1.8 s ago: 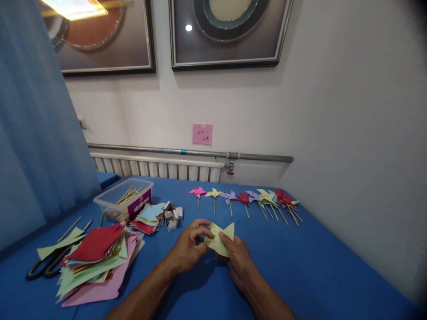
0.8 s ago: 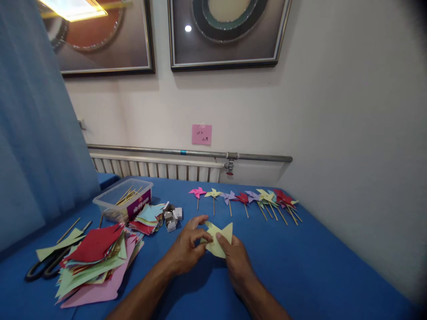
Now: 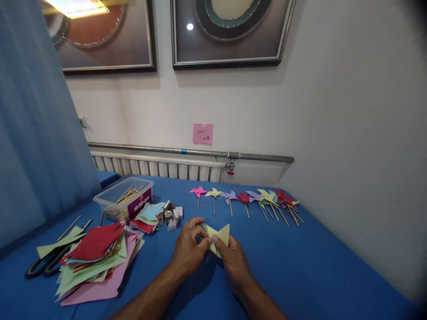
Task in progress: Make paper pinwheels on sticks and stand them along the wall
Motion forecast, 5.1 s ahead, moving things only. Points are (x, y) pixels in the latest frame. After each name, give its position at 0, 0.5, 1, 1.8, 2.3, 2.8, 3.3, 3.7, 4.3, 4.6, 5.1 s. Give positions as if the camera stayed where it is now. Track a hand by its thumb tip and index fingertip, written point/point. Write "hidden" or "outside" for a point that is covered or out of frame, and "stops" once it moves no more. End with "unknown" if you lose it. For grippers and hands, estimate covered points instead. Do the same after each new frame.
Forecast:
pale yellow paper pinwheel: (218, 239) (217, 239) (213, 238) (213, 240) (209, 239) (208, 238) (207, 237) (207, 239) (209, 240) stops
left hand: (208, 237)/(208, 242) (208, 237)/(207, 241) (210, 229)/(205, 238) (213, 238)/(203, 241) (206, 235)/(202, 239) unknown
right hand: (212, 233)/(209, 232) (212, 234)/(209, 233) (213, 232)/(209, 233) (209, 236)/(207, 236) (212, 232)/(210, 231) (218, 231)/(216, 219) (217, 240)/(209, 233) (212, 236)/(211, 241) (211, 237)/(212, 240) (211, 236)/(212, 235) (212, 237)/(214, 230)

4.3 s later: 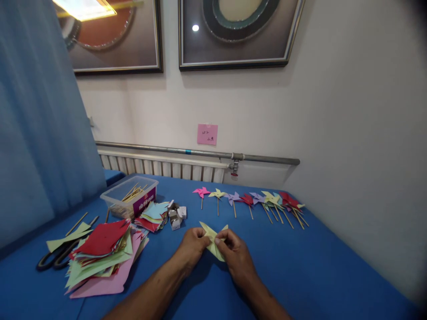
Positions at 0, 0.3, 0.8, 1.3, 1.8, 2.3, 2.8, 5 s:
left hand: (214, 239)/(209, 241) (217, 239)/(211, 242) (219, 237)/(211, 244) (215, 237)/(209, 240) (217, 239)/(210, 242) (215, 239)/(211, 241) (193, 219)/(195, 224) (173, 219)/(174, 220)
right hand: (216, 237)/(217, 241) (215, 237)/(216, 236) (216, 237)/(218, 230) (216, 237)/(222, 219) (215, 239)/(218, 231) (214, 239)/(213, 233) (218, 237)/(214, 233) unknown

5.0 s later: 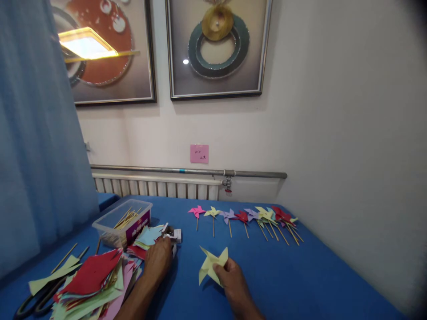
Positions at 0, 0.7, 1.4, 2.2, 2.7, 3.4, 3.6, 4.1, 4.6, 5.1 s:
left hand: (167, 244)/(168, 245) (165, 244)/(168, 245) (189, 264)/(191, 266) (185, 265)/(189, 266) (183, 258)/(188, 262) (208, 267)/(211, 269) (207, 265)/(210, 268) (207, 263)/(209, 267) stops

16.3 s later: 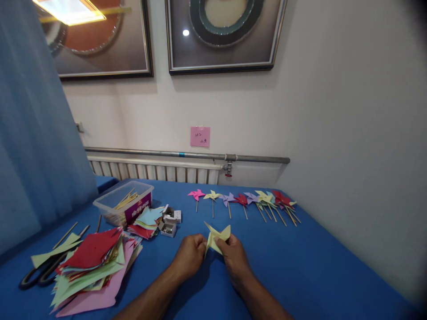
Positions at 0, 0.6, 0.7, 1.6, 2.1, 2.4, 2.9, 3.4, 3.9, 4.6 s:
pale yellow paper pinwheel: (216, 237) (215, 237) (216, 236) (215, 237) (216, 237) (216, 237) (215, 236) (210, 224) (201, 216) (204, 216)
metal thumbtack: hidden hidden hidden hidden hidden hidden hidden (210, 224) (201, 216) (204, 216)
thin wooden stick: hidden hidden hidden hidden hidden hidden hidden (201, 250) (202, 243) (206, 239)
left hand: (205, 243)/(207, 251) (205, 243)/(206, 252) (205, 243)/(206, 252) (205, 243)/(206, 252) (205, 243)/(206, 252) (206, 243)/(206, 252) (206, 245)/(207, 253) (208, 240)/(201, 245) (204, 232)/(199, 239) (204, 232)/(199, 240)
right hand: (213, 235)/(214, 233) (214, 236)/(214, 231) (214, 235)/(214, 230) (214, 235)/(214, 230) (214, 235)/(214, 230) (214, 235)/(214, 230) (214, 234)/(214, 230) (224, 225)/(225, 225) (201, 246)/(202, 249) (201, 245)/(205, 250)

